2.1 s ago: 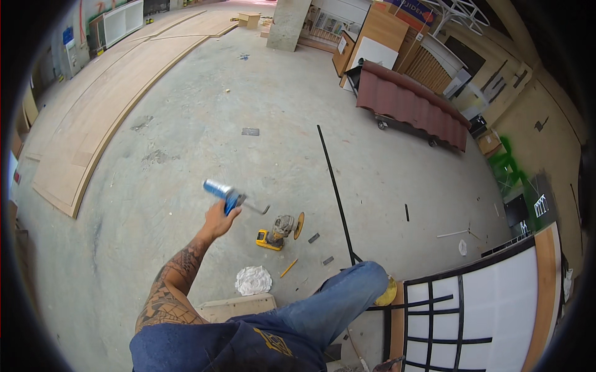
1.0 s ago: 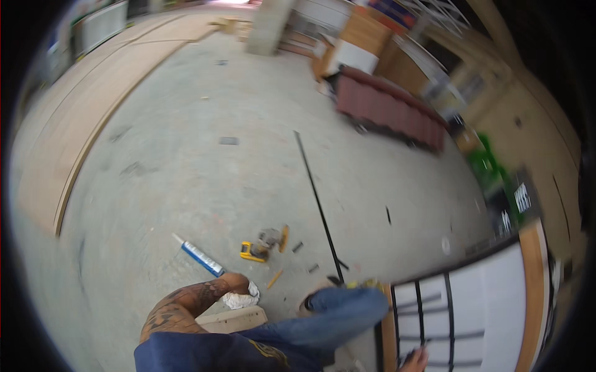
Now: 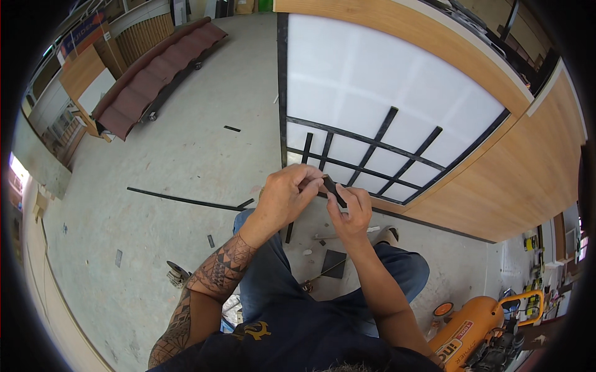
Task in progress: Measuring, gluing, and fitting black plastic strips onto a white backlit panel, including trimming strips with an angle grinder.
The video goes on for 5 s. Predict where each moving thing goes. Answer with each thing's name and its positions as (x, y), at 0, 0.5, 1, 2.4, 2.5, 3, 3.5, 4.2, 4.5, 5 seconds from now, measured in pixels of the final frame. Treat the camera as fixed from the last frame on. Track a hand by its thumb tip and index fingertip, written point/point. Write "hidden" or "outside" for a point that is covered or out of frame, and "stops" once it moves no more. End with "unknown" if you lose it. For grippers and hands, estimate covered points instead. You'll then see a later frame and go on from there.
short black plastic strip: (334, 192) (327, 130) (339, 114) (338, 112) (338, 112) (338, 109) stops
left hand: (318, 182)/(318, 175) (320, 123)/(319, 119) (336, 105)/(334, 104) (338, 103)/(336, 100) (338, 103)/(336, 100) (339, 97)/(336, 96) (339, 96)/(337, 95) (338, 103)/(329, 96) (336, 128)/(325, 124) (336, 121)/(326, 120)
right hand: (332, 197)/(339, 187) (363, 190)/(373, 178) (379, 233)/(383, 229) (368, 235)/(370, 232) stops

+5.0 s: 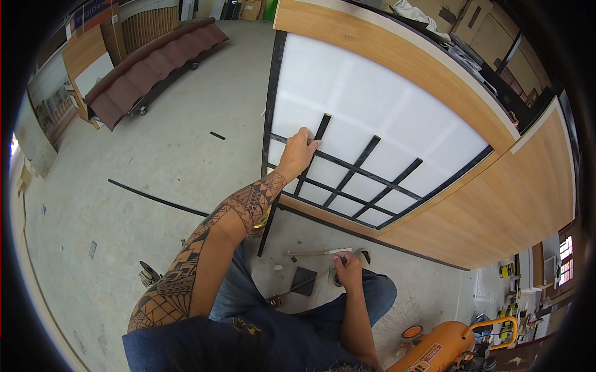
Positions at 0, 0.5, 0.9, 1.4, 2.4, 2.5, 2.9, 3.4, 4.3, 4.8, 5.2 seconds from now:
tape measure with yellow blade: (274, 301) (274, 301) (274, 301) (274, 301) (274, 301) (274, 301) (272, 302) (271, 303) (319, 287) (406, 207) (402, 171)
left hand: (319, 142)/(310, 140) (319, 141)/(310, 141) (316, 140)/(307, 139) (315, 141)/(309, 142) (318, 216)/(312, 212) (308, 257)/(305, 251) (282, 309)/(283, 295) (278, 306)/(282, 296) (312, 288)/(330, 261) (305, 263)/(311, 249) (299, 264)/(304, 251)
right hand: (337, 257)/(338, 255) (336, 256)/(337, 255) (336, 257)/(337, 255) (334, 256)/(336, 254) (339, 253)/(341, 252) (341, 250)/(342, 249) (340, 257)/(340, 255) (338, 255)/(338, 255) (337, 270)/(326, 261) (403, 201)/(407, 213) (399, 164)/(407, 178)

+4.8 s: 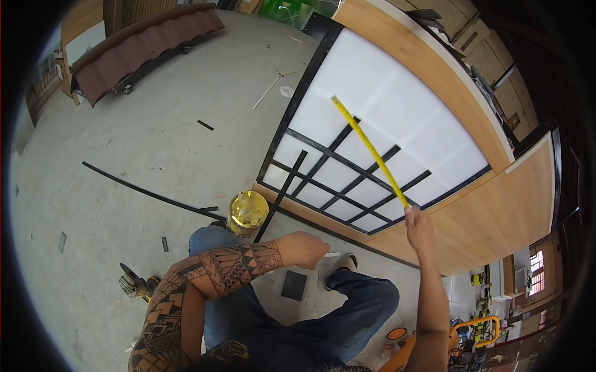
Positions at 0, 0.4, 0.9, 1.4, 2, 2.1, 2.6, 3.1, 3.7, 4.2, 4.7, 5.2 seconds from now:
tape measure with yellow blade: (412, 215) (410, 181) (412, 171) (410, 168) (408, 169) (408, 169) (404, 175) (384, 191) stops
left hand: (312, 269)/(317, 254) (305, 270)/(308, 255) (308, 274)/(311, 258) (321, 243)/(320, 226) (328, 223)/(322, 209) (329, 216)/(322, 204) (329, 199)/(318, 178) (327, 209)/(317, 194) (327, 208)/(318, 193) (330, 208)/(319, 192) (334, 203)/(323, 185) (338, 200)/(327, 181)
right hand: (408, 209)/(409, 220) (407, 174)/(411, 188) (408, 165)/(414, 179) (407, 163)/(412, 178) (405, 163)/(410, 179) (405, 163)/(410, 178) (401, 170)/(405, 183) (382, 186)/(387, 199) (379, 185)/(385, 196) stops

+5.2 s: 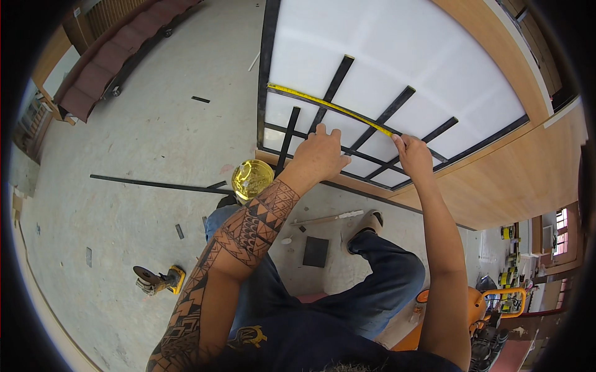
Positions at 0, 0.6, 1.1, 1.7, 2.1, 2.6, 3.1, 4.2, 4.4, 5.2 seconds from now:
tape measure with yellow blade: (399, 140) (433, 117) (433, 113) (431, 111) (431, 111) (430, 111) (433, 117) (385, 217) (382, 216) (369, 219)
left hand: (346, 160)/(331, 139) (349, 131)/(335, 91) (357, 128)/(342, 89) (357, 130)/(341, 89) (354, 131)/(340, 88) (353, 132)/(340, 88) (353, 139)/(340, 99) (330, 135)/(314, 100) stops
right hand: (395, 135)/(403, 147) (428, 111)/(437, 127) (428, 106)/(437, 122) (426, 104)/(437, 122) (426, 103)/(437, 123) (426, 105)/(434, 123) (429, 110)/(439, 128) (387, 205)/(374, 211) (385, 204)/(372, 211) (365, 207)/(359, 216)

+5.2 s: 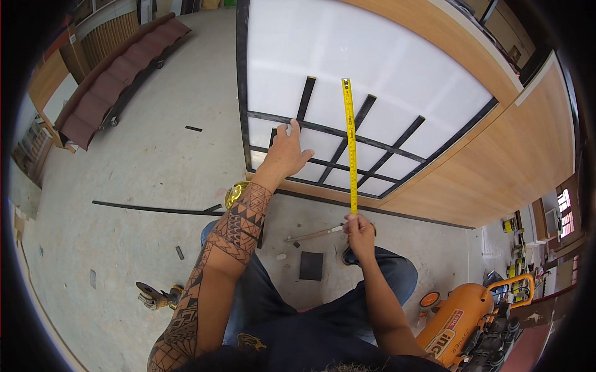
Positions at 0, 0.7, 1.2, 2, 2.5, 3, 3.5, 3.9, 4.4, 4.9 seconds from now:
tape measure with yellow blade: (353, 224) (310, 261) (307, 272) stops
small white glue bottle: (281, 257) (281, 257) (281, 257) (281, 257) (281, 257) (281, 257) (281, 257) (281, 257) (293, 245) (281, 87)
left hand: (310, 153)/(290, 121) (270, 161)/(256, 135) (253, 169)/(238, 146) (261, 180)/(249, 165) (151, 202)/(145, 185) (224, 309)/(220, 306) (249, 230)/(248, 226) (277, 267)/(273, 249) (294, 251)/(291, 242) (280, 103)/(280, 74)
right hand: (350, 215)/(346, 225) (294, 259)/(301, 265) (303, 280)/(308, 275) (285, 251)/(279, 242) (319, 217)/(327, 216) (370, 223)/(374, 217) (351, 223)/(354, 217) (354, 220)/(355, 215) (342, 229)/(344, 224) (344, 233)/(346, 227)

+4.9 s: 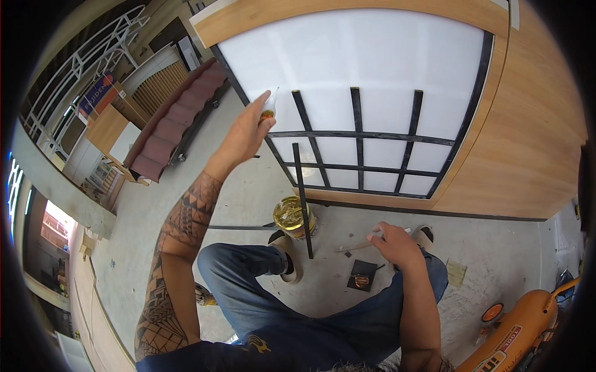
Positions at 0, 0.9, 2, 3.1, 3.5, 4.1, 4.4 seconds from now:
small white glue bottle: (269, 109) (275, 93) (277, 92) (316, 90) (332, 91) (332, 88) (368, 86)
left hand: (274, 122)/(270, 98) (276, 99)/(271, 88) (278, 95)/(272, 88) (321, 95)/(311, 85) (337, 96)/(325, 84) (339, 93)/(327, 85) (374, 91)/(361, 83)

